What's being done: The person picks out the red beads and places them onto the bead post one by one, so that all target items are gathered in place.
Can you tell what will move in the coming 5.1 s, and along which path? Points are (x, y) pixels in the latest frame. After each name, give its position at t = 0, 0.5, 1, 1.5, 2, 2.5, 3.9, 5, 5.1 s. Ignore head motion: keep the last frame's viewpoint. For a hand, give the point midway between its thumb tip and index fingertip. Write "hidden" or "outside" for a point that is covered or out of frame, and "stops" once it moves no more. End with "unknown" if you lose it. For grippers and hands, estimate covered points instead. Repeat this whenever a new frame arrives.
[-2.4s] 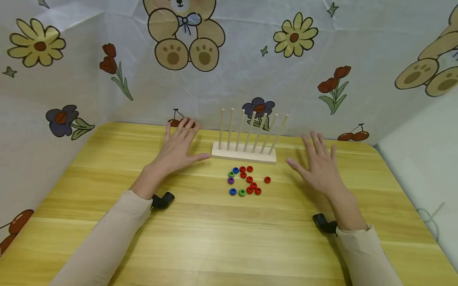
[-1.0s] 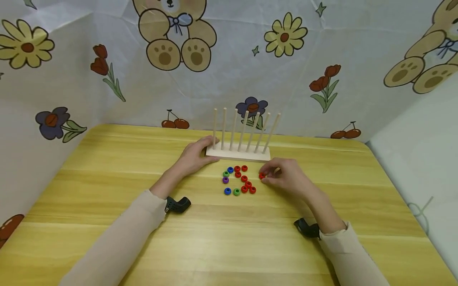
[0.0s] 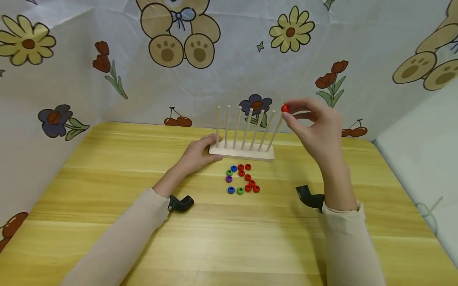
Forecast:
red bead: (285, 108) (278, 112) (274, 111) (258, 150) stops
red bead: (248, 167) (248, 167) (248, 167) (248, 167) (248, 167) (248, 167) (248, 167) (276, 115) (278, 109)
right hand: (287, 111) (282, 110) (276, 111) (282, 116) (294, 139) (289, 145) (251, 168) (277, 114) (280, 109)

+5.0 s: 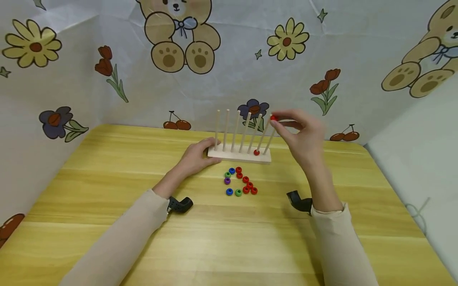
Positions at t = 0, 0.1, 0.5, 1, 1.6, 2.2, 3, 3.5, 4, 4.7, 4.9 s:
red bead: (273, 118) (276, 113) (272, 113) (257, 150) stops
red bead: (238, 169) (238, 169) (238, 169) (238, 169) (238, 169) (238, 169) (242, 167) (264, 134) (278, 112) (259, 147) (259, 147)
right hand: (274, 118) (277, 112) (273, 112) (274, 114) (271, 128) (243, 161) (243, 167) (266, 135) (280, 110) (275, 117) (282, 119)

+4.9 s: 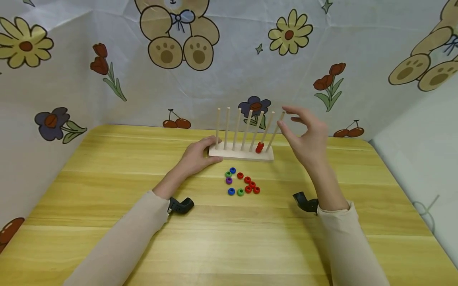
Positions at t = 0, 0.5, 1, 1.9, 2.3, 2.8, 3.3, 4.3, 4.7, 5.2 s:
red bead: (240, 176) (240, 176) (240, 176) (240, 175) (241, 172) (259, 143) (276, 109) (261, 141) stops
right hand: (284, 115) (291, 125) (250, 154) (240, 178) (242, 174) (260, 145) (277, 109) (275, 112) (277, 122) (256, 158)

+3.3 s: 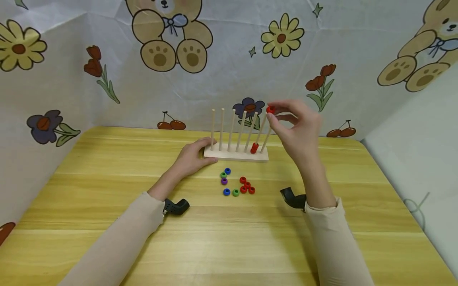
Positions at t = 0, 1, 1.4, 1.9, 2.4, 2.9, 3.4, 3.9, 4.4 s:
red bead: (270, 110) (256, 141) stops
red bead: (243, 180) (243, 180) (243, 180) (243, 180) (242, 180) (243, 172) (246, 161) (260, 141) (276, 114)
right hand: (272, 109) (269, 113) (272, 123) (251, 159) (243, 177) (245, 176) (247, 164) (261, 142) (277, 114)

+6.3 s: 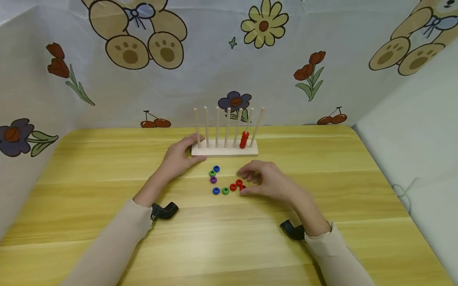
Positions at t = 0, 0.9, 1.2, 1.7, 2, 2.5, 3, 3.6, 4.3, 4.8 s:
red bead: (243, 188) (247, 168) (254, 139) (252, 107) (252, 110) (247, 130) stops
red bead: (239, 183) (239, 183) (239, 183) (239, 183) (239, 183) (239, 183) (239, 183) (239, 183) (238, 177) (248, 147)
right hand: (242, 185) (247, 169) (254, 140) (253, 104) (252, 107) (254, 109) (261, 134) (238, 173) (238, 180) (249, 149)

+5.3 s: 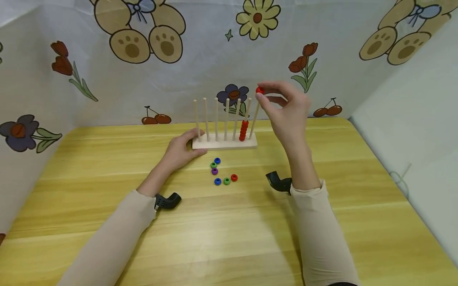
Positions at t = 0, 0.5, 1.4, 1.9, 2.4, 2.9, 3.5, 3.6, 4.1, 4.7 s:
red bead: (260, 91) (251, 97) (246, 120) stops
red bead: (234, 178) (234, 178) (234, 178) (234, 178) (234, 178) (231, 173) (246, 136) (251, 125) (256, 96) (249, 101)
right hand: (260, 89) (252, 95) (259, 96) (241, 143) (233, 173) (233, 175) (247, 136) (252, 125) (258, 95) (251, 100)

